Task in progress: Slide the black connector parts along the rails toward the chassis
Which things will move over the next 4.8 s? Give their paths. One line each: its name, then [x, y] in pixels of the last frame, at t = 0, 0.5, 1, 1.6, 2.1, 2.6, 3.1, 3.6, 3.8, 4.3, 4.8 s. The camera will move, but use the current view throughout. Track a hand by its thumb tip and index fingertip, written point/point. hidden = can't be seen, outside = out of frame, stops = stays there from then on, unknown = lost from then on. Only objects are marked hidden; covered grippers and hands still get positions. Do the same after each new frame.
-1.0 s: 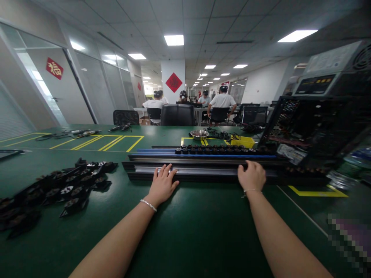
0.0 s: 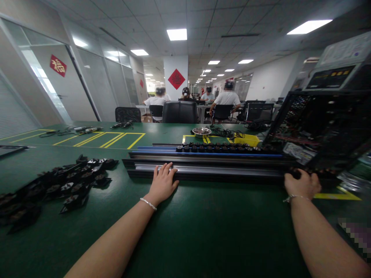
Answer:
small black fan-like connector part: [295, 173] [293, 173] [290, 172] [280, 169] [274, 170] [270, 170] [265, 170] [259, 169] [257, 169] [251, 169] [245, 168]
right hand: [287, 172]/[294, 170] [289, 172]/[292, 170] [285, 173]/[286, 170] [280, 173]/[283, 168] [280, 173]/[279, 168] [277, 173]/[276, 168] [275, 173]/[271, 170] [270, 172]/[266, 169] [268, 171]/[264, 168] [264, 171]/[259, 168] [258, 170]/[253, 167]

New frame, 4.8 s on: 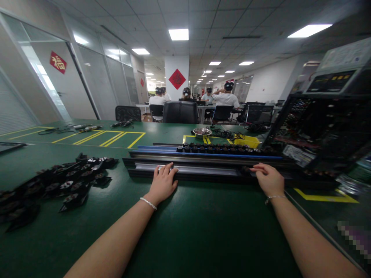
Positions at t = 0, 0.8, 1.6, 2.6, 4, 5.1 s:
small black fan-like connector part: [246, 170] [240, 170] [230, 169] [219, 168] [206, 168] [200, 168]
right hand: [259, 172]/[253, 169] [253, 171]/[247, 168] [243, 170]/[237, 168] [231, 172]/[225, 168] [217, 179]/[215, 179] [208, 176]/[205, 174]

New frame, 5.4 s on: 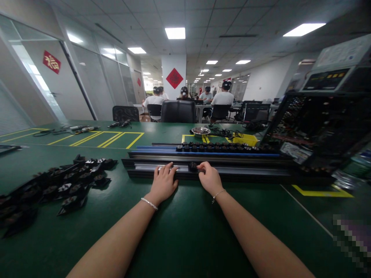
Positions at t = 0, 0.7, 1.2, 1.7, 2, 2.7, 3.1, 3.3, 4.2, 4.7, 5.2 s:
small black fan-like connector part: [193, 167] [186, 166] [181, 166] [179, 166] [177, 165] [166, 165] [161, 164] [160, 165] [158, 165] [153, 165] [151, 164]
left hand: [176, 180]/[178, 168] [176, 180]/[181, 164] [178, 181]/[186, 166] [179, 181]/[185, 166] [178, 180]/[183, 167] [176, 179]/[170, 165] [176, 176]/[166, 165] [175, 176]/[165, 165] [171, 172]/[163, 162] [167, 170]/[159, 163] [163, 168]/[157, 163]
right hand: [203, 173]/[199, 169] [199, 179]/[190, 167] [194, 181]/[188, 164] [192, 183]/[186, 165] [198, 179]/[193, 166] [198, 180]/[193, 170] stops

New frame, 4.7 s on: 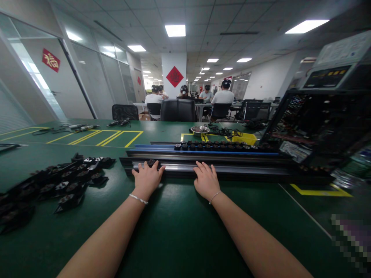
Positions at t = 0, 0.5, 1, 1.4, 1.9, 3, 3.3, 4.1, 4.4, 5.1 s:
small black fan-like connector part: [151, 163] [148, 163] [147, 163] [143, 163] [138, 162] [132, 162] [130, 162] [124, 162] [120, 163] [101, 169]
left hand: [164, 168]/[157, 161] [161, 166]/[154, 162] [159, 166]/[153, 162] [156, 164]/[149, 162] [151, 163]/[145, 161] unknown

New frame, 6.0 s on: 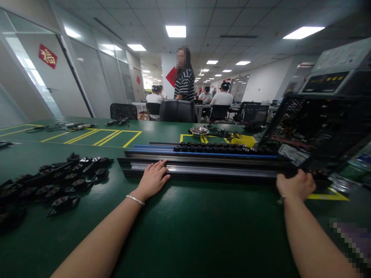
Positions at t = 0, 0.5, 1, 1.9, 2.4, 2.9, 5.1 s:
small black fan-like connector part: hidden hidden [301, 176] [301, 176] [299, 176] [292, 171] hidden

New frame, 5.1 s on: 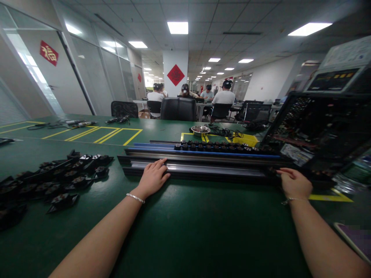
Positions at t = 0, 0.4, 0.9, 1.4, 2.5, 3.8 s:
small black fan-like connector part: hidden [268, 170] [259, 169] [250, 169] [247, 173] [223, 172]

